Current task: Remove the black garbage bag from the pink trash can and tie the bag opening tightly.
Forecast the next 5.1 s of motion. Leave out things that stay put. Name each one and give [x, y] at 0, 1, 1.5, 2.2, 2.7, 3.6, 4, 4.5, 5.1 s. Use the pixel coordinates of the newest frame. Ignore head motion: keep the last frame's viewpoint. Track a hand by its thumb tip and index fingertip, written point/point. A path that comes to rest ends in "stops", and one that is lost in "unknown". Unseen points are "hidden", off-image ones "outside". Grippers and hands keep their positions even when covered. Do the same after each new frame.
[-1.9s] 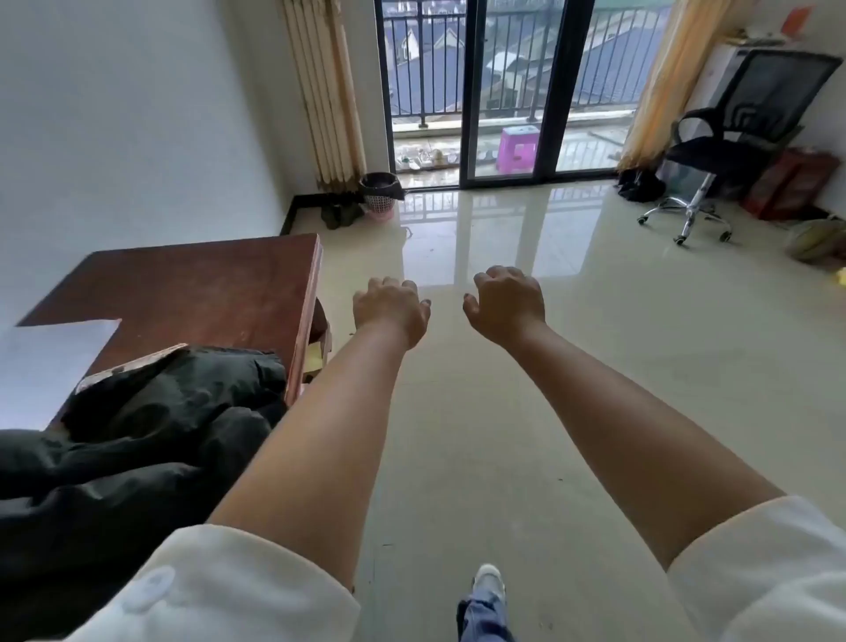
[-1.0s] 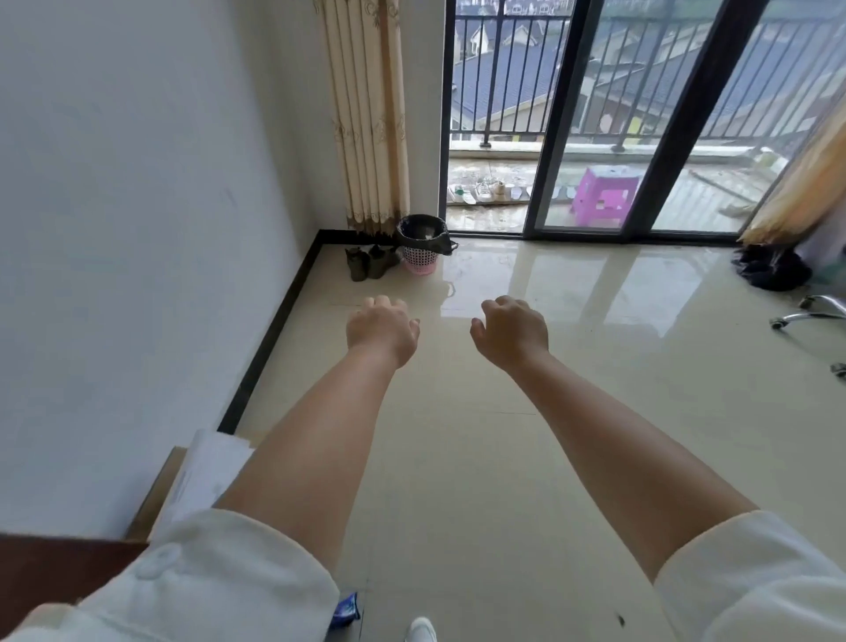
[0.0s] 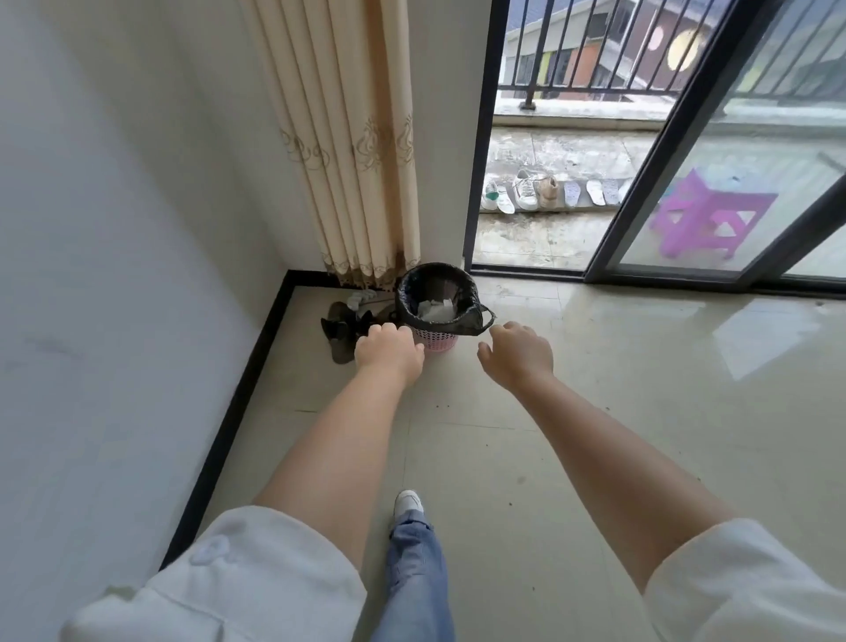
black garbage bag with paper waste: [439, 299] [439, 299] [436, 300] [436, 298] [438, 301] [442, 303] [439, 299] [438, 282] [468, 282]
left hand: [418, 339]/[398, 336] [409, 302]/[404, 300] [412, 311]/[407, 309] [407, 290]/[406, 292] [390, 293]/[389, 289] [401, 283]/[403, 285] [412, 237]/[419, 238] [418, 213]/[418, 218] [488, 207]/[486, 214]
right hand: [484, 338]/[496, 339] [422, 324]/[431, 316] [426, 314]/[430, 317] [430, 317]/[435, 320] [473, 313]/[473, 314] [477, 313]/[475, 313] [476, 237]/[470, 239] [474, 205]/[466, 208] [522, 216]/[509, 213]

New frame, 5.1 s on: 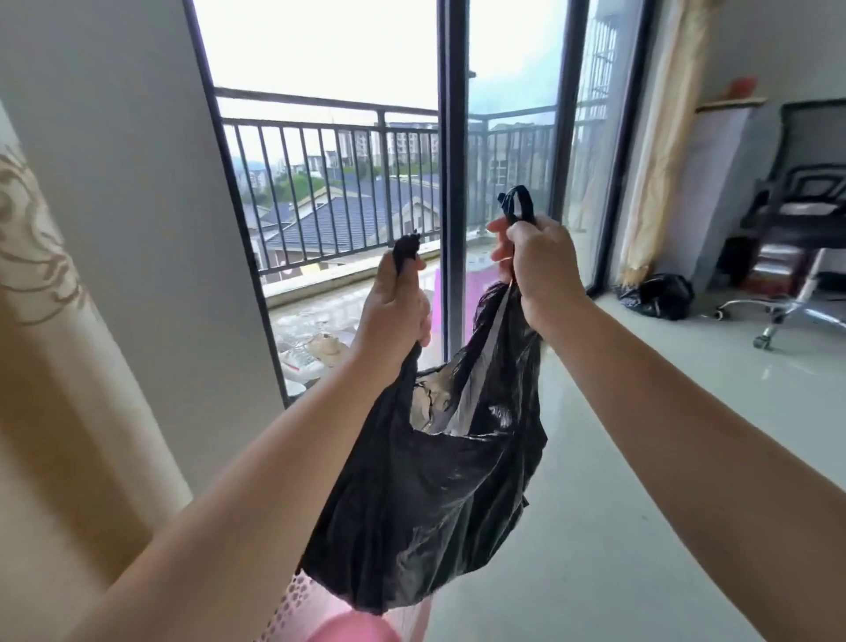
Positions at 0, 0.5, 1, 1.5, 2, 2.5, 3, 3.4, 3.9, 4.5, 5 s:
black garbage bag with paper waste: [430, 490] [679, 532] outside outside outside outside outside outside outside outside outside
left hand: [409, 262]/[426, 270] [541, 328]/[567, 333] [537, 507]/[550, 515] [497, 534]/[517, 542] [492, 552]/[511, 556] [543, 573]/[541, 605] [539, 589]/[573, 625] [539, 598]/[551, 596] [530, 575]/[559, 582] [484, 537]/[526, 575] outside
right hand: [509, 231]/[491, 229] [636, 302]/[629, 299] [633, 476]/[615, 462] [661, 576]/[656, 571] [611, 525]/[627, 550] [566, 550]/[589, 591] [570, 622]/[616, 639] [578, 585]/[585, 595] [580, 524]/[580, 571] [624, 528]/[640, 536] [689, 595]/[705, 602]

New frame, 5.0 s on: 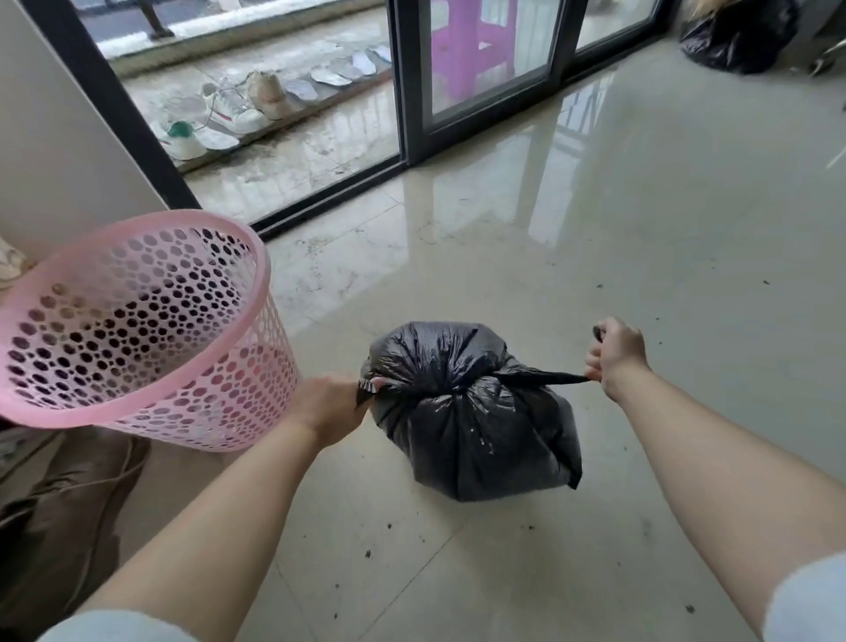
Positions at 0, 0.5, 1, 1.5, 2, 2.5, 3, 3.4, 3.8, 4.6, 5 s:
black garbage bag with paper waste: [473, 413] [454, 423] [455, 417] [460, 401] [426, 408] [439, 395] [434, 404] [436, 406] [447, 412] [440, 382] [463, 394]
left hand: [382, 369]/[356, 386] [350, 398]/[330, 413] [302, 348]/[298, 366] [364, 331]/[380, 324] [357, 300]/[373, 325] [416, 339]/[421, 347] [464, 354]/[396, 353] [421, 330]/[396, 341] [435, 321]/[428, 349] [435, 335]/[415, 334] [437, 381]/[402, 366]
right hand: [596, 334]/[609, 338] [618, 349]/[621, 344] [543, 317]/[544, 320] [537, 306]/[524, 324] [509, 299]/[484, 331] [494, 308]/[479, 323] [507, 316]/[500, 326] [510, 311]/[502, 306] [483, 258]/[469, 279] [511, 319]/[513, 311] [499, 328]/[463, 317]

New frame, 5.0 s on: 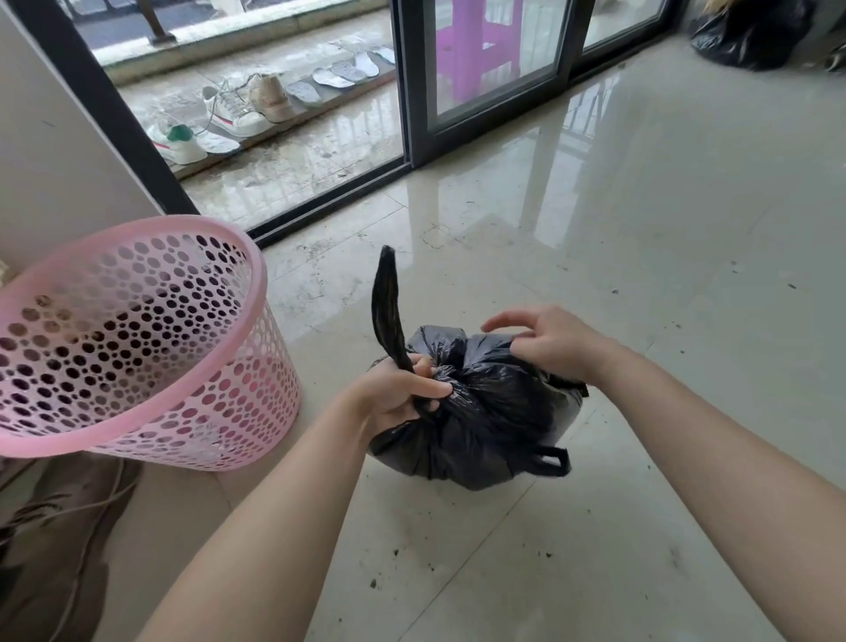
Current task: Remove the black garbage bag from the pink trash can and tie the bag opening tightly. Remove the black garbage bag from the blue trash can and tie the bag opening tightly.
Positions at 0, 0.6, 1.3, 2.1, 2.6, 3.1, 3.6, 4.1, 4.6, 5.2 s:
black garbage bag with paper waste: [476, 413] [506, 475] [515, 468] [480, 441] [494, 452] [475, 476] [479, 472] [482, 473] [491, 454] hidden
left hand: [446, 398]/[408, 383] [414, 387]/[413, 366] [442, 397]/[442, 380] [415, 371]/[427, 362] [443, 395]/[443, 387] [463, 398]/[467, 375] [367, 349]/[373, 391] [395, 339]/[401, 370] [509, 219]/[485, 229] unknown
right hand: [515, 341]/[474, 329] [471, 395]/[489, 404] [481, 398]/[484, 408] [477, 401]/[487, 405] [476, 357]/[463, 348] [477, 389]/[441, 375] [497, 400]/[503, 406] [500, 402]/[499, 398] [574, 270]/[563, 275] unknown

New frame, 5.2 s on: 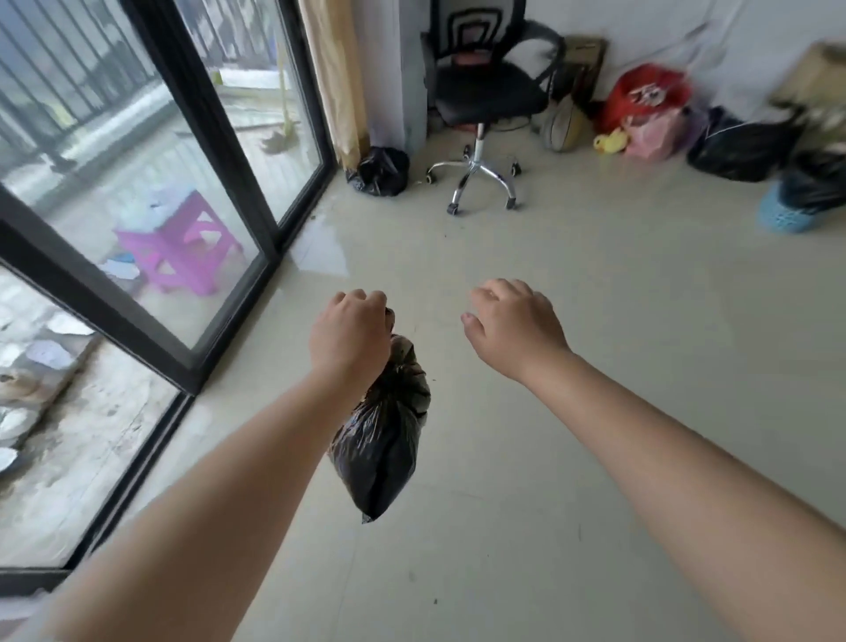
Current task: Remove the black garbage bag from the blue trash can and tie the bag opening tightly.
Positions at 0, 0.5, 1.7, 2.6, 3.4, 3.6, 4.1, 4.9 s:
black garbage bag with paper waste: [381, 430] [647, 286] [823, 120] [748, 172] [729, 196] stops
left hand: [383, 303]/[371, 308] [708, 74]/[686, 77] outside [786, 114]/[780, 116] [824, 156]/[818, 157] [838, 168]/[830, 170] [827, 183]/[818, 189] [835, 184]/[829, 184]
right hand: [465, 304]/[472, 290] [824, 85]/[823, 95] outside [834, 113]/[833, 119] outside outside outside [840, 184]/outside

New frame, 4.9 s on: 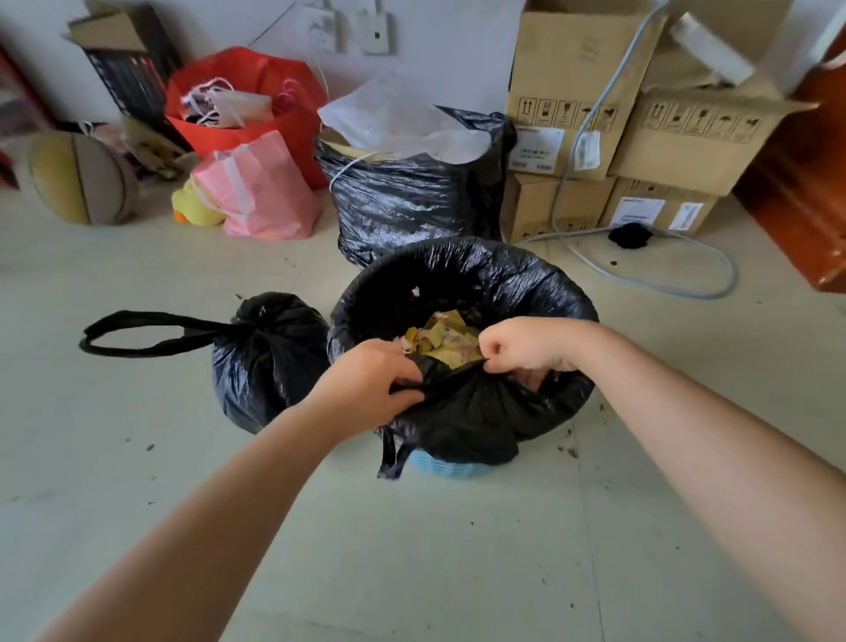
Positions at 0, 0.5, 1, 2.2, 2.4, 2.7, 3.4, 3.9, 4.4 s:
black garbage bag with food scraps: [463, 347] [462, 336] [461, 327] [469, 334] [468, 337] [466, 335] [466, 338] [439, 327] [390, 158]
left hand: [429, 387]/[426, 376] [443, 348]/[425, 333] [414, 327]/[421, 342] [332, 305]/[347, 307] [345, 261]/[356, 263] [334, 253]/[345, 259] [360, 308]/[338, 284] [260, 260]/[271, 258] outside
right hand: [482, 367]/[499, 362] [478, 383]/[493, 377] [500, 349]/[518, 363] [640, 277]/[629, 296] [590, 240]/[589, 258] [588, 284]/[589, 289] [486, 290]/[498, 243] [436, 125]/[467, 148] unknown

